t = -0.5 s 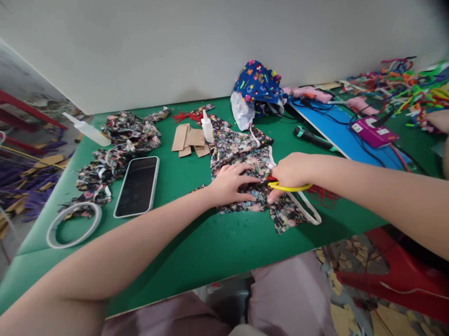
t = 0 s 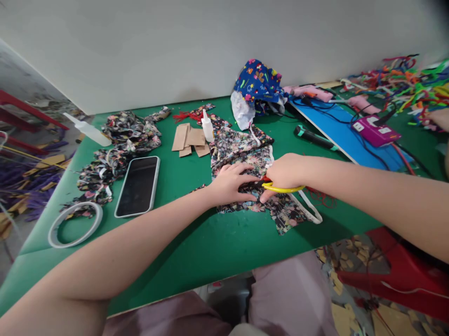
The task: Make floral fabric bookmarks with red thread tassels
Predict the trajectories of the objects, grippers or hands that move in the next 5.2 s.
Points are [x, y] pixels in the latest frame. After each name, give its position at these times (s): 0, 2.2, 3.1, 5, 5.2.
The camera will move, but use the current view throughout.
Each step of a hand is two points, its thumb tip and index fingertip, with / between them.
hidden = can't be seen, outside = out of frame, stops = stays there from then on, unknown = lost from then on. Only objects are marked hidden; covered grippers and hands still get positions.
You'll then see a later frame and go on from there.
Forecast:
red and yellow handled scissors: [274, 186] hidden [244, 194] [242, 193] [240, 192]
large floral fabric with white trim: [246, 159] [244, 163] [243, 159] [234, 167] [231, 166]
left hand: [257, 201]/[260, 180] [239, 208]/[246, 172] [238, 207]/[246, 170] [245, 226]/[231, 200] [245, 226]/[231, 199]

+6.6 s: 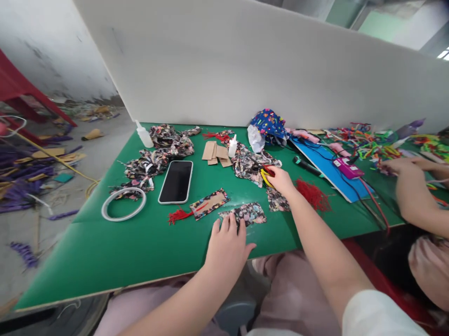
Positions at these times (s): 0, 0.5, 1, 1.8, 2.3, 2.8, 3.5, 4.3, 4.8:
cut floral fabric strip: [244, 214] [244, 215] [255, 218] [258, 221] [254, 224] hidden hidden hidden hidden
floral fabric-covered cardboard bookmark: [209, 203] [216, 200] [216, 203] [240, 196] [237, 197] [238, 198] [236, 196] [237, 196] [240, 193]
red thread tassel: [180, 216] [178, 216] [177, 216] [203, 209] [209, 208] [219, 210] hidden hidden hidden
left hand: [252, 240]/[244, 218] [215, 197]/[215, 192] [219, 209]/[219, 198] [240, 202]/[242, 194] [252, 227]/[252, 216] [234, 205]/[230, 204] [226, 202]/[229, 201] [228, 205]/[230, 204] [230, 204]/[232, 202]
right hand: [264, 173]/[264, 169] [256, 209]/[253, 203] [269, 217]/[271, 217] [257, 214]/[252, 212] [260, 226]/[261, 226] [255, 200]/[254, 202] [254, 191]/[243, 187] [259, 196]/[245, 188] [265, 192]/[250, 182]

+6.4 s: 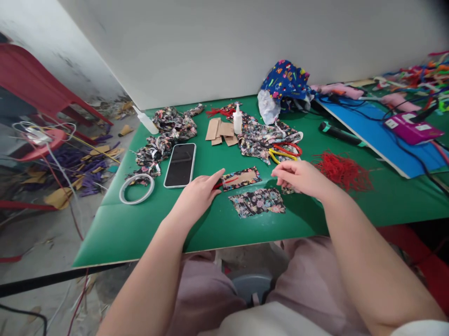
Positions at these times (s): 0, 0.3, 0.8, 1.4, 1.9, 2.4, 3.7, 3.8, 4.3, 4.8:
floral fabric-covered cardboard bookmark: [241, 178] [241, 179] [242, 178] [249, 177] [253, 181] [253, 175] [228, 201] [231, 198] [252, 179] [274, 183]
red thread tassel: [217, 185] [221, 187] [223, 192] [227, 183] [227, 180] [226, 179] [214, 174] [215, 173] [223, 177] [252, 203]
left hand: [220, 189]/[225, 170] [218, 187]/[228, 170] [224, 185]/[229, 168] [229, 179]/[231, 179] [227, 179]/[227, 179] [224, 178]/[224, 177] [212, 169]/[215, 164] [212, 169]/[215, 165] [219, 176]/[222, 172] [247, 206]/[250, 203]
right hand: [273, 172]/[274, 179] [255, 180]/[253, 179] [257, 178]/[247, 172] [263, 170]/[262, 171] [268, 172]/[260, 170] [272, 170]/[265, 160] [245, 222]/[233, 176] [250, 217]/[238, 172] [272, 173]/[277, 140] [283, 152]/[292, 132]

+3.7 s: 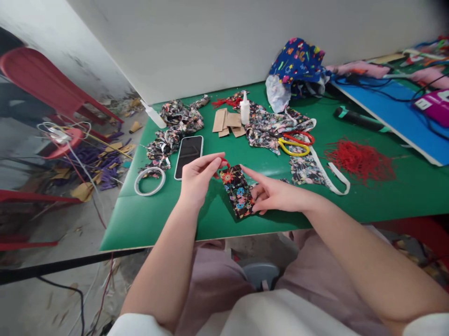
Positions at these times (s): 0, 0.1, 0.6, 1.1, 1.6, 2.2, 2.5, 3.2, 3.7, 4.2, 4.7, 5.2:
floral fabric-covered cardboard bookmark: [238, 191] [241, 189] [262, 169] [285, 172] [288, 171] [248, 187] [244, 195] [243, 195] [242, 196] [251, 180] [280, 176] [278, 179]
red thread tassel: [223, 164] [224, 163] [232, 167] [262, 193] [265, 193] [225, 165] [227, 166] [227, 165] [227, 165] [224, 164] [266, 199] [277, 201]
left hand: [221, 159]/[223, 155] [221, 159]/[223, 155] [228, 166]/[231, 162] [257, 197]/[260, 194] [258, 197]/[261, 194] [220, 162]/[220, 155] [223, 163]/[225, 157] [224, 164]/[225, 157] [224, 164]/[225, 157] [220, 163]/[221, 156] [241, 175]/[243, 173] [282, 208]/[267, 167]
right hand: [255, 212]/[242, 167] [260, 207]/[247, 162] [283, 162]/[289, 127] [295, 139]/[305, 118] [296, 139]/[303, 120] [266, 200]/[256, 188] [262, 211]/[257, 203] [263, 213]/[255, 202] [261, 214]/[255, 204] [268, 189]/[266, 186] [284, 153]/[283, 149] [279, 157]/[277, 155]

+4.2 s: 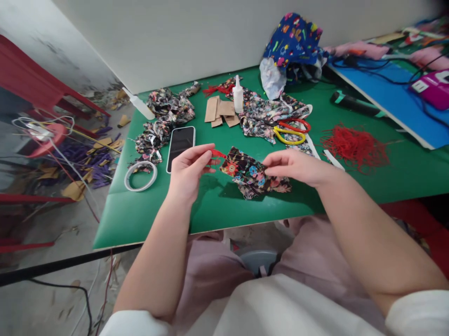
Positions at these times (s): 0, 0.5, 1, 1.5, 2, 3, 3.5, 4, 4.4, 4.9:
cut floral fabric strip: [267, 186] [267, 186] [267, 186] [267, 186] [267, 186] [267, 186] [259, 195] [260, 201] [257, 193] hidden
floral fabric-covered cardboard bookmark: [246, 170] [275, 165] [274, 168] [268, 158] [242, 165] [246, 152] [241, 175] [241, 180] [248, 165] [238, 169]
red thread tassel: [217, 154] [262, 189] [273, 190] [254, 179] [212, 164] [216, 160] [211, 155] [215, 157] [224, 154] [237, 152]
left hand: [213, 153]/[214, 146] [235, 165]/[238, 163] [278, 197]/[263, 156] [260, 184]/[255, 160] [211, 167]/[219, 147] [225, 162]/[226, 166] [220, 156]/[222, 159] [221, 157]/[224, 159] [216, 154]/[220, 160] [248, 166]/[241, 153]
right hand: [263, 179]/[261, 175] [280, 140]/[279, 136] [275, 144]/[273, 143] [279, 144]/[273, 140] [272, 167]/[265, 170] [266, 153]/[261, 158] [249, 182]/[247, 190] [253, 182]/[253, 202] [258, 170]/[255, 188] [239, 188]/[246, 187]

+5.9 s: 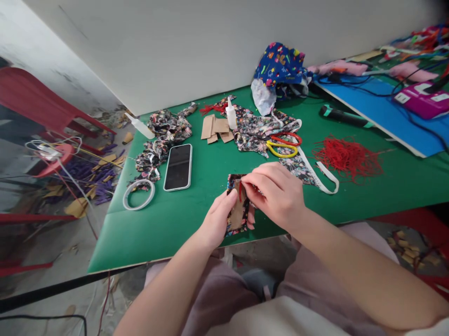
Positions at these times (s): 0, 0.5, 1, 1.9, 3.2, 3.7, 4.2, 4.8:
floral fabric-covered cardboard bookmark: [238, 205] [235, 205] [234, 201] [208, 187] [226, 182] stops
red thread tassel: [241, 189] [243, 191] [237, 191] [250, 191] [224, 177] [227, 180] stops
left hand: [239, 190]/[253, 207] [234, 190]/[249, 211] [230, 188]/[249, 194] [201, 170]/[210, 169] [223, 179]/[223, 177] [222, 183]/[223, 183] stops
right hand: [249, 184]/[242, 182] [245, 189]/[242, 186] [241, 194]/[239, 191] [243, 189]/[242, 191] [228, 173]/[232, 176] [228, 176]/[237, 180] stops

